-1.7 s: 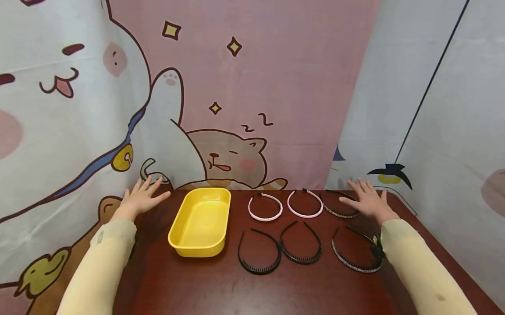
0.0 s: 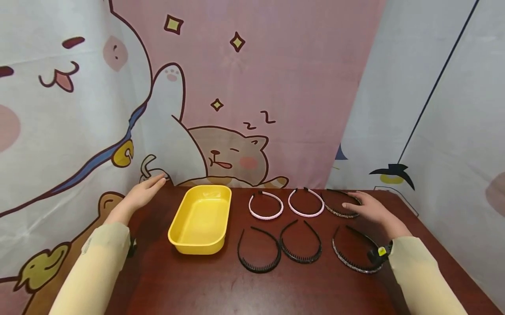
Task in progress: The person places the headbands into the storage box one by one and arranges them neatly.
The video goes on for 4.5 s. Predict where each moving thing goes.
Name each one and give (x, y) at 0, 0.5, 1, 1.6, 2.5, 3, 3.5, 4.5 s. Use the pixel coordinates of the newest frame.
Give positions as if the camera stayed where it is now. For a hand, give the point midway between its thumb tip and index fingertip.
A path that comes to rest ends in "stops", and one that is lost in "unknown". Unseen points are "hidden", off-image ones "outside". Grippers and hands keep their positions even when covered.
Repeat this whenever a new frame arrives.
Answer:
left hand: (169, 178) (173, 194) (173, 206) (179, 213) (181, 219) stops
right hand: (352, 199) (366, 220) (374, 231) (375, 239) (373, 241) (373, 240) (375, 237) (373, 232)

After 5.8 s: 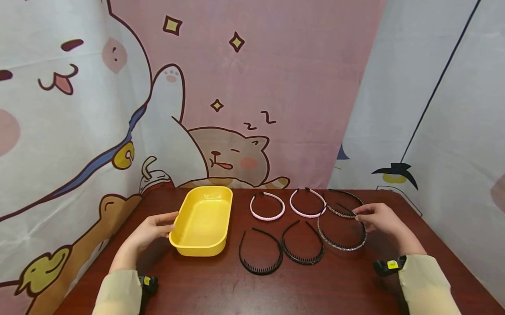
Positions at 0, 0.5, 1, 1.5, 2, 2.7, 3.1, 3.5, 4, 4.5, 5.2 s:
silver-patterned toothed headband: (342, 228) (333, 225) (319, 221) (305, 217) (293, 215) (280, 212) (274, 208) (269, 203) (260, 196) (248, 195) (230, 199)
right hand: (361, 216) (352, 214) (338, 208) (323, 205) (313, 202) (300, 200) (293, 197) (288, 191) (280, 185) (267, 184) (249, 186)

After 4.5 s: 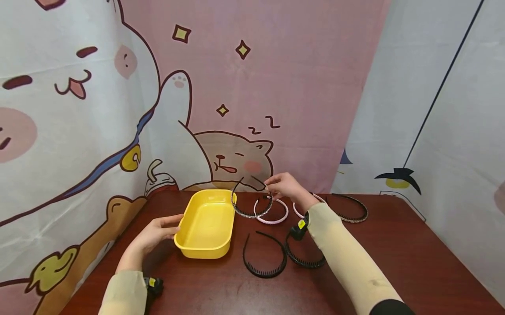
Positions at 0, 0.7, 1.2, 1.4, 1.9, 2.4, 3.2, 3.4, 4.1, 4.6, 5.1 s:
silver-patterned toothed headband: (252, 198) (235, 201) (227, 202) (221, 203) (216, 204) (213, 212) (212, 224) stops
right hand: (271, 187) (253, 189) (245, 190) (242, 191) (237, 195) (231, 201) (226, 204) (226, 204) (240, 199) (277, 204) (317, 218)

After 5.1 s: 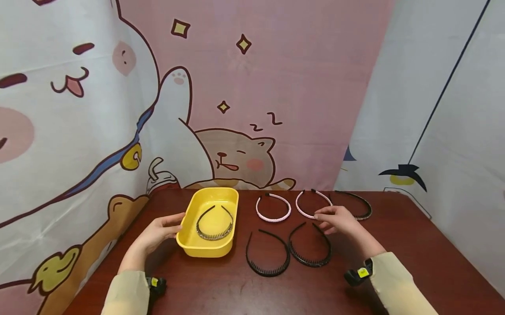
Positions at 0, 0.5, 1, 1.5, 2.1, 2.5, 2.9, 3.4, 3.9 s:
black toothed headband: (310, 245) (310, 245) (310, 245) (310, 245) (314, 244) (315, 243) (317, 244) (318, 243) (318, 236)
right hand: (321, 216) (334, 233) (333, 243) (331, 245) (335, 241) (336, 238) (336, 236) (337, 234) (337, 230)

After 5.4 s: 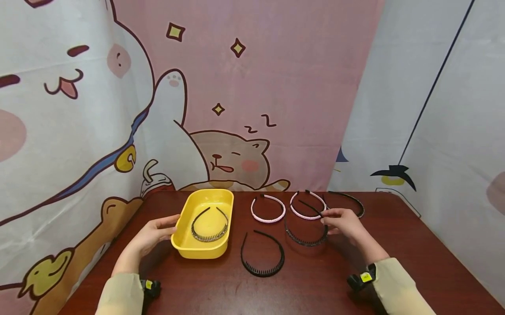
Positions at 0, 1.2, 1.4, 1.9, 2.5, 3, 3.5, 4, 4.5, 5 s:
black toothed headband: (306, 224) (289, 215) (287, 214) (280, 212) (271, 209) (262, 207) (247, 209) (237, 207) (230, 201) (224, 192)
right hand: (328, 217) (311, 206) (309, 205) (302, 204) (291, 201) (281, 199) (268, 200) (258, 197) (251, 192) (245, 186)

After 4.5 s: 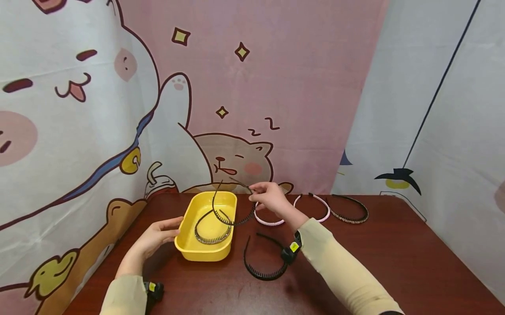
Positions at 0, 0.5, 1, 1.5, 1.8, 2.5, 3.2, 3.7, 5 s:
black toothed headband: (234, 203) (227, 194) (223, 191) (218, 193) (216, 197) (215, 202) (211, 210) (209, 213) (212, 226)
right hand: (254, 195) (248, 188) (244, 187) (239, 190) (236, 193) (235, 196) (230, 204) (227, 206) (232, 202)

